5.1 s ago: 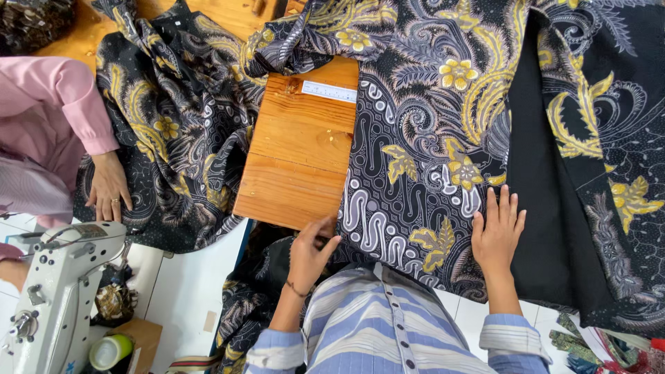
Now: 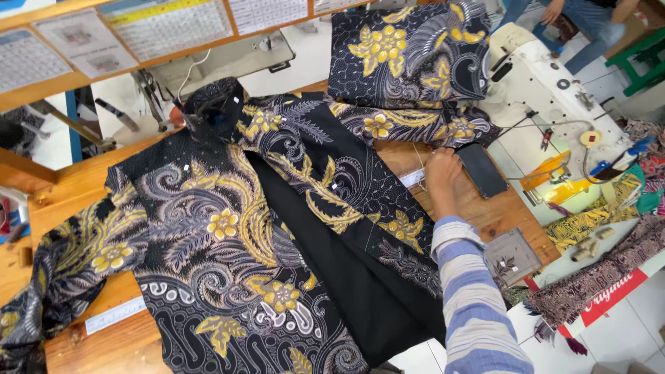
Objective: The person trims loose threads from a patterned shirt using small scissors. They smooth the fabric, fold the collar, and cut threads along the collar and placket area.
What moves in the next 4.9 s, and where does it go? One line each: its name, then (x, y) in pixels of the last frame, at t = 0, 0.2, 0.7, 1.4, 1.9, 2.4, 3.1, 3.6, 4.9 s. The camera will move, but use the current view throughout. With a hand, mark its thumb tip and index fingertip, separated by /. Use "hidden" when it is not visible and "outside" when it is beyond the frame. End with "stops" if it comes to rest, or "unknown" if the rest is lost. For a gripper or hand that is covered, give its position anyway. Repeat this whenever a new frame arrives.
black and yellow batik shirt: (275, 234) (275, 234) (231, 273) (219, 278) (206, 289) (217, 288) (263, 238) (265, 234) (276, 223)
small thread snips on a string: hidden hidden outside (268, 363) outside (430, 191) (438, 191) stops
left hand: (203, 356)/(202, 353) outside outside outside outside outside outside (40, 285)/(56, 270) (159, 276)/(140, 270)
right hand: (431, 152)/(437, 152) (440, 157)/(446, 162) outside outside outside (348, 233)/(366, 222) (316, 273)/(311, 255) (270, 211)/(272, 209) (295, 223)/(303, 221)

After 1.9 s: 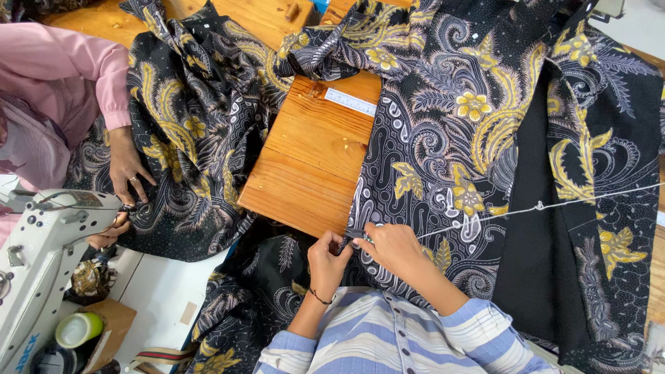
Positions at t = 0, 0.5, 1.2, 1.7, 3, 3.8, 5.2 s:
black and yellow batik shirt: (514, 140) (526, 147) (545, 143) (528, 142) (530, 141) (530, 148) (529, 155)
small thread snips on a string: (362, 236) outside (658, 265) stops
left hand: (351, 243)/(339, 245) (342, 260)/(331, 253) (356, 223)/(350, 196) (331, 32)/(341, 29) (389, 98)/(383, 81) (347, 210)/(338, 200) (517, 135)/(505, 133)
right hand: (355, 240)/(373, 236) (628, 214)/(652, 223) (508, 212)/(522, 195) (510, 125)/(508, 125) (523, 156)/(529, 160) (487, 266)/(497, 256) (470, 280)/(492, 253)

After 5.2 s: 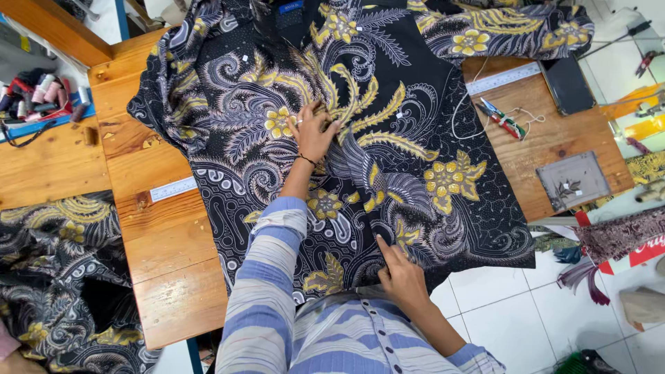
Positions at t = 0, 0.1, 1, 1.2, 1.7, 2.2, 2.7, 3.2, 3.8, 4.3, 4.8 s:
black and yellow batik shirt: (343, 145) (343, 150) (350, 166) (349, 171) (345, 167) (349, 167) (348, 163) (351, 160) (351, 167) (350, 170) (354, 167)
left hand: (336, 123)/(328, 125) (334, 122)/(326, 127) (342, 155)/(333, 152) (336, 145)/(329, 149) (334, 145)/(326, 151) (336, 144)/(328, 150) (338, 143)/(330, 148) (341, 143)/(332, 148) (329, 111)/(326, 105) (336, 109)/(326, 104) (335, 112)/(326, 115)
right hand: (382, 271)/(380, 237) (381, 278)/(377, 246) (440, 326)/(436, 336) (447, 331)/(449, 341) (420, 319)/(425, 331) (439, 321)/(439, 327) (418, 315)/(415, 317) (408, 314)/(402, 314) (415, 327)/(408, 325) (416, 326)/(410, 333) (418, 324)/(412, 335)

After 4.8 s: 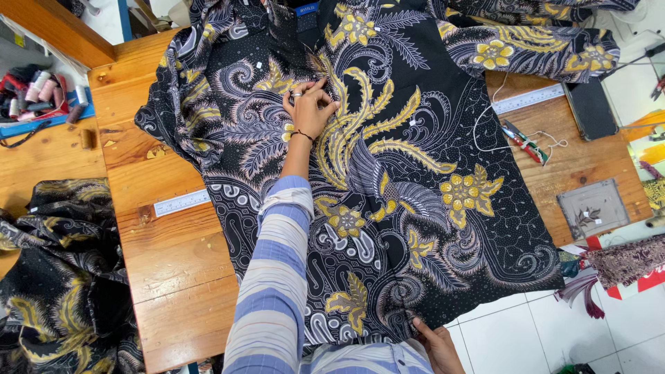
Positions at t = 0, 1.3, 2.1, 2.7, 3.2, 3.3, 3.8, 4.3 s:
black and yellow batik shirt: (359, 161) (347, 177) (349, 165) (346, 151) (348, 140) (349, 141) (339, 151) (336, 161)
left hand: (341, 106)/(332, 109) (377, 155)/(352, 116) (376, 161)/(353, 122) (295, 79)/(285, 56) (310, 57)/(307, 46) (308, 57)/(306, 45) (353, 109)/(338, 75) (354, 108)/(334, 75)
right hand: (418, 318)/(412, 329) (471, 131)/(466, 139) (425, 144)/(444, 119) (332, 75)/(323, 66) (322, 65)/(319, 59) (322, 65)/(320, 60) (336, 130)/(323, 105) (348, 76)/(345, 55)

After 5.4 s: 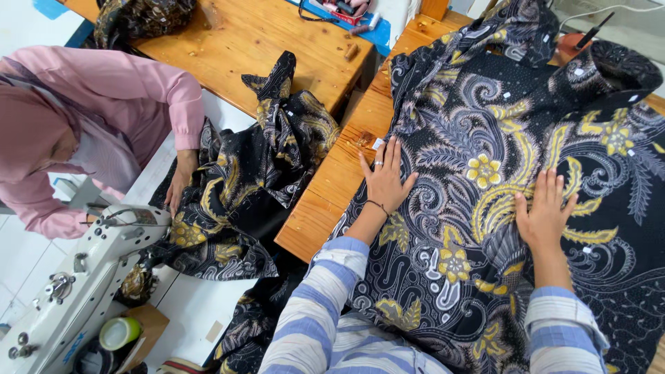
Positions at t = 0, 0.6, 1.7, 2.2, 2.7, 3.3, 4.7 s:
black and yellow batik shirt: (514, 213) (495, 224) (532, 242) (510, 234) (527, 218) (513, 221) (514, 220)
small thread snips on a string: outside outside outside outside outside outside (633, 243)
left hand: (415, 176)/(394, 143) (518, 234)/(513, 190) (508, 261)/(519, 224) (484, 228)/(479, 196) (570, 126)/(587, 88) (546, 260)/(558, 250) (580, 259)/(585, 251)
right hand: (516, 198)/(543, 176) (523, 188)/(526, 177) outside (654, 245)/(657, 233) outside outside (620, 255)/(624, 253)

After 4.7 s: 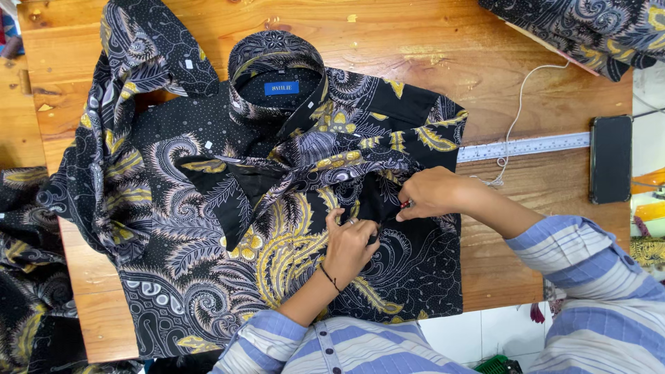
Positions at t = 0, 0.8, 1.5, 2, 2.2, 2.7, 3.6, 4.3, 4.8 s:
black and yellow batik shirt: (301, 255) (298, 263) (304, 268) (304, 268) (304, 268) (305, 261) (294, 226) (292, 255) (298, 255)
small thread snips on a string: (404, 205) (390, 210) (352, 236) (419, 227) (575, 230) (551, 225) stops
left hand: (377, 240)/(375, 235) (346, 246)/(343, 242) (332, 237)/(322, 228) (322, 251)/(316, 244) (235, 267)/(213, 255) (155, 284)/(146, 276) (208, 336)/(208, 307) (202, 340)/(194, 321) (193, 320)/(181, 316)
right hand: (400, 222)/(408, 205) (383, 225)/(396, 214) (347, 243)/(362, 242) (405, 232)/(417, 227) (549, 234)/(570, 244) (463, 122)/(448, 91) (479, 142)/(481, 109) (437, 153)/(421, 127) (376, 217)/(399, 188)

